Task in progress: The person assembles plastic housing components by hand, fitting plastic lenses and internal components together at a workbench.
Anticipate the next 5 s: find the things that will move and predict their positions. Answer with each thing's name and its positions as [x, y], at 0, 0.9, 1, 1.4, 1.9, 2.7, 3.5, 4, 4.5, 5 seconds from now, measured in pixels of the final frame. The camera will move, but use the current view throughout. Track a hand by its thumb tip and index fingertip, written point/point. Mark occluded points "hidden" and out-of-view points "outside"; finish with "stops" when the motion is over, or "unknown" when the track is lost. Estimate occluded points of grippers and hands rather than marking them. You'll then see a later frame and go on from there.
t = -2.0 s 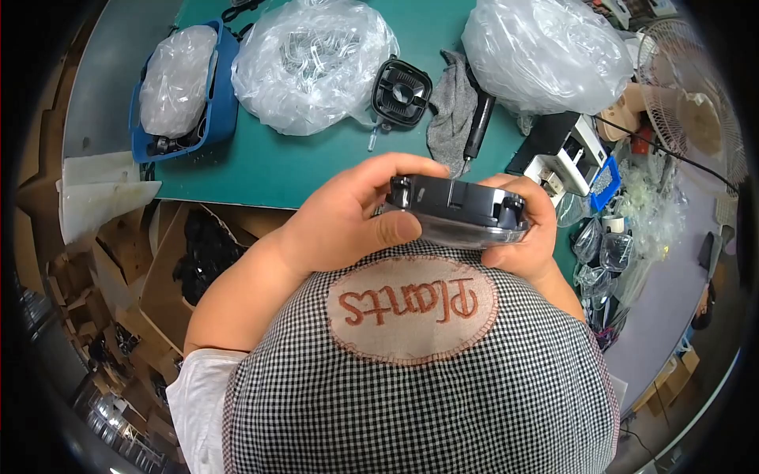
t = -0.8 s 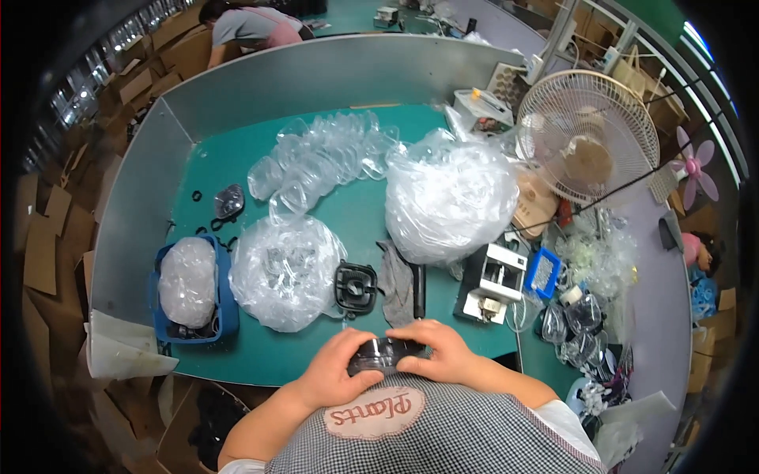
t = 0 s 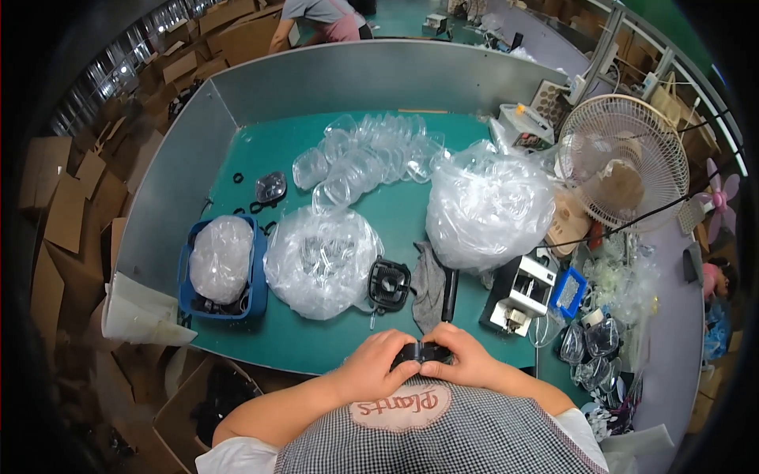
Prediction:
black plastic housing with clear lens: [421, 354] [422, 349] [421, 347] [419, 339] [417, 335] [423, 337] [420, 334] [422, 327] [416, 322] [438, 306]
left hand: [417, 368]/[412, 345] [427, 366]/[413, 331] [424, 365]/[416, 333] [418, 358]/[411, 322] [415, 353]/[408, 320] [392, 336]/[402, 323] [407, 332]/[394, 312] [424, 343]/[401, 317] [413, 329]/[392, 310] [406, 318]/[409, 275]
right hand: [422, 373]/[423, 347] [411, 369]/[427, 335] [412, 369]/[424, 336] [417, 362]/[433, 326] [414, 359]/[429, 322] [430, 349]/[436, 322] [422, 351]/[433, 320] [428, 345]/[435, 321] [421, 344]/[436, 320] [465, 331]/[445, 282]

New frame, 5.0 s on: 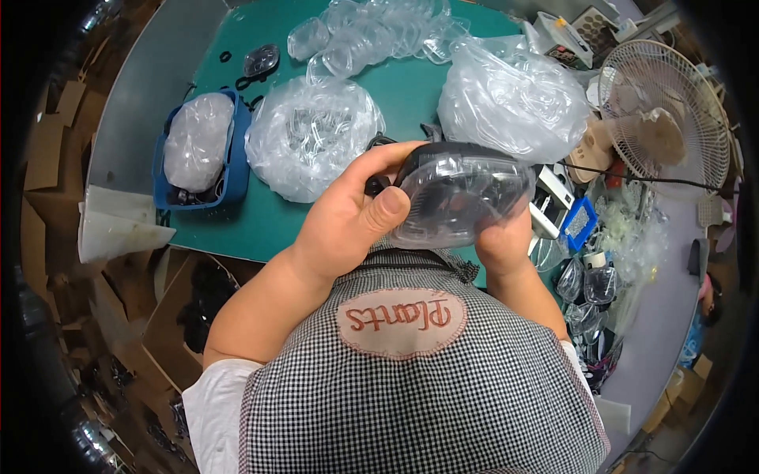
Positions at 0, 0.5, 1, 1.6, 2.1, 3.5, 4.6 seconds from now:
black plastic housing with clear lens: [459, 194] [452, 219] [426, 241] [423, 230] [422, 228] [430, 216] [419, 200]
left hand: [416, 203]/[422, 145] [429, 231]/[425, 187] [422, 256]/[413, 211] [419, 284]/[407, 206] [404, 265]/[396, 195] [426, 246]/[401, 198] [414, 231]/[403, 182]
right hand: [493, 237]/[466, 165] [466, 268]/[475, 193] [443, 282]/[445, 224] [435, 273]/[450, 183] [434, 273]/[429, 207] [431, 250]/[445, 198] [429, 240]/[427, 198]

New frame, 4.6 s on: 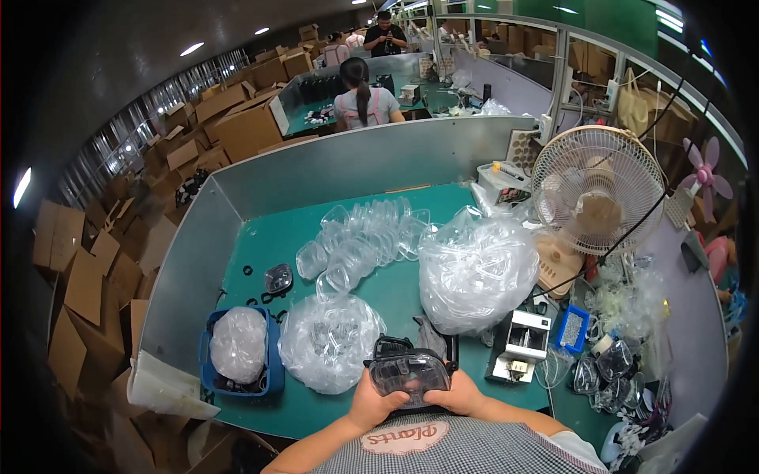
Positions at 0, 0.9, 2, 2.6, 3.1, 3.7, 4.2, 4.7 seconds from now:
left hand: [406, 396]/[397, 366] [431, 412]/[423, 357] [418, 411]/[380, 343] [391, 394]/[377, 336] [427, 428]/[397, 347] [432, 419]/[401, 349] [434, 405]/[398, 328] [428, 390]/[401, 333]
right hand: [422, 399]/[418, 372] [420, 382]/[419, 364] [411, 403]/[397, 376] [404, 422]/[397, 376] [425, 401]/[403, 378] [435, 388]/[401, 371] [466, 366]/[408, 363] [415, 408]/[409, 369]

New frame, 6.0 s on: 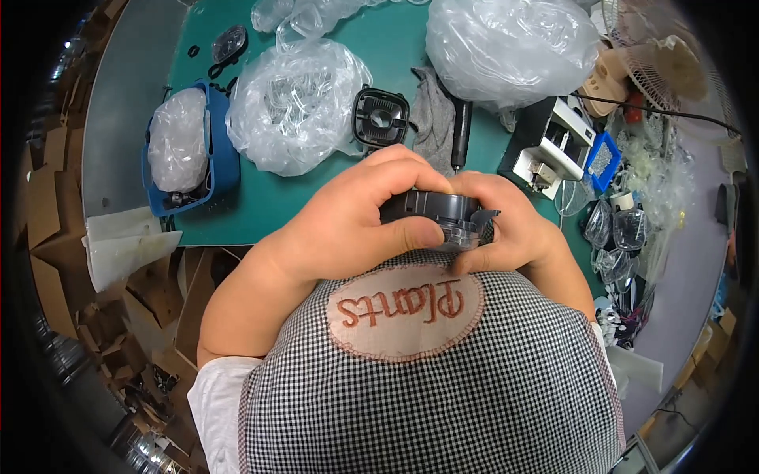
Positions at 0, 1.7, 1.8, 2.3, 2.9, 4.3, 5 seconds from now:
black plastic housing with clear lens: [439, 219] [438, 162] [446, 166] [453, 188] [442, 198] [422, 169] [460, 163]
left hand: [442, 248]/[443, 194] [422, 228]/[459, 149] [422, 227]/[482, 151] [442, 256]/[481, 200] [395, 194]/[394, 115] [421, 205]/[419, 133] [382, 183]/[416, 116]
right hand: [453, 277]/[436, 200] [468, 135]/[431, 125] [492, 131]/[442, 114] [496, 169]/[447, 130] [472, 240]/[444, 140] [429, 228]/[448, 157] [495, 217]/[494, 129]

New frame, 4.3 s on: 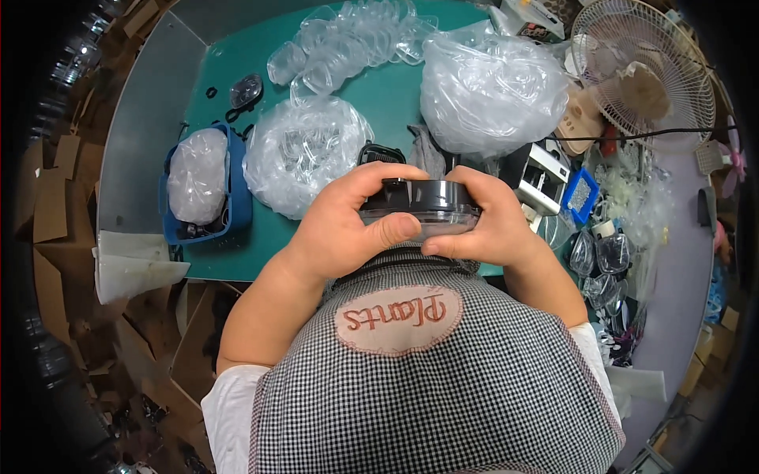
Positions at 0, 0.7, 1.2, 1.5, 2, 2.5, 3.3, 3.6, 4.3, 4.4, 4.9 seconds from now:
black plastic housing with clear lens: [420, 209] [448, 202] [449, 218] [427, 223] [416, 250] [413, 241] [418, 222] [417, 223] [420, 226] [420, 226] [394, 223]
left hand: [421, 231]/[418, 181] [394, 214]/[415, 169] [411, 225]/[428, 192] [414, 242]/[416, 210] [409, 268]/[405, 242] [405, 257]/[398, 208] [417, 267]/[440, 197] [427, 273]/[430, 202] [427, 281]/[432, 205] [426, 281]/[424, 194] [377, 231]/[369, 187]
right hand: [426, 254]/[439, 200] [475, 240]/[474, 176] [467, 258]/[477, 200] [460, 256]/[453, 181] [420, 279]/[419, 237] [445, 260]/[436, 218] [449, 202]/[428, 194] [460, 192]/[426, 197] [418, 247]/[424, 205] [416, 253]/[421, 208] [425, 257]/[427, 180]

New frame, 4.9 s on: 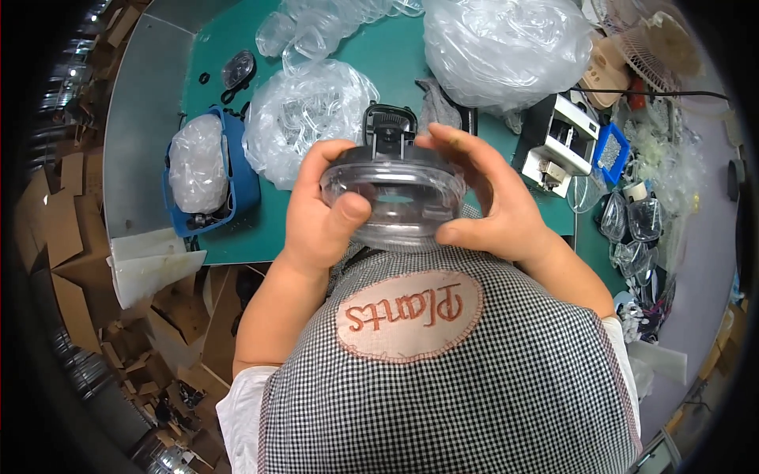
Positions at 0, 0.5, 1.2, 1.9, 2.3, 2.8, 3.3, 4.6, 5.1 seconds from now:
black plastic housing with clear lens: [393, 193] [408, 202] [410, 197] [423, 215] [419, 238] [419, 242] [421, 225] [403, 214] [417, 187]
left hand: [366, 208]/[363, 151] [385, 223]/[364, 162] [388, 214]/[381, 164] [424, 255]/[420, 169] [408, 259]/[432, 200] [411, 256]/[431, 203] [420, 255]/[425, 185] [352, 229]/[353, 173] [420, 248]/[436, 149]
right hand: [433, 232]/[430, 137] [428, 251]/[425, 176] [430, 238]/[427, 154] [424, 255]/[415, 176] [434, 271]/[412, 210] [430, 294]/[409, 212] [423, 254]/[419, 196] [445, 250]/[419, 195] [456, 149]/[418, 155]

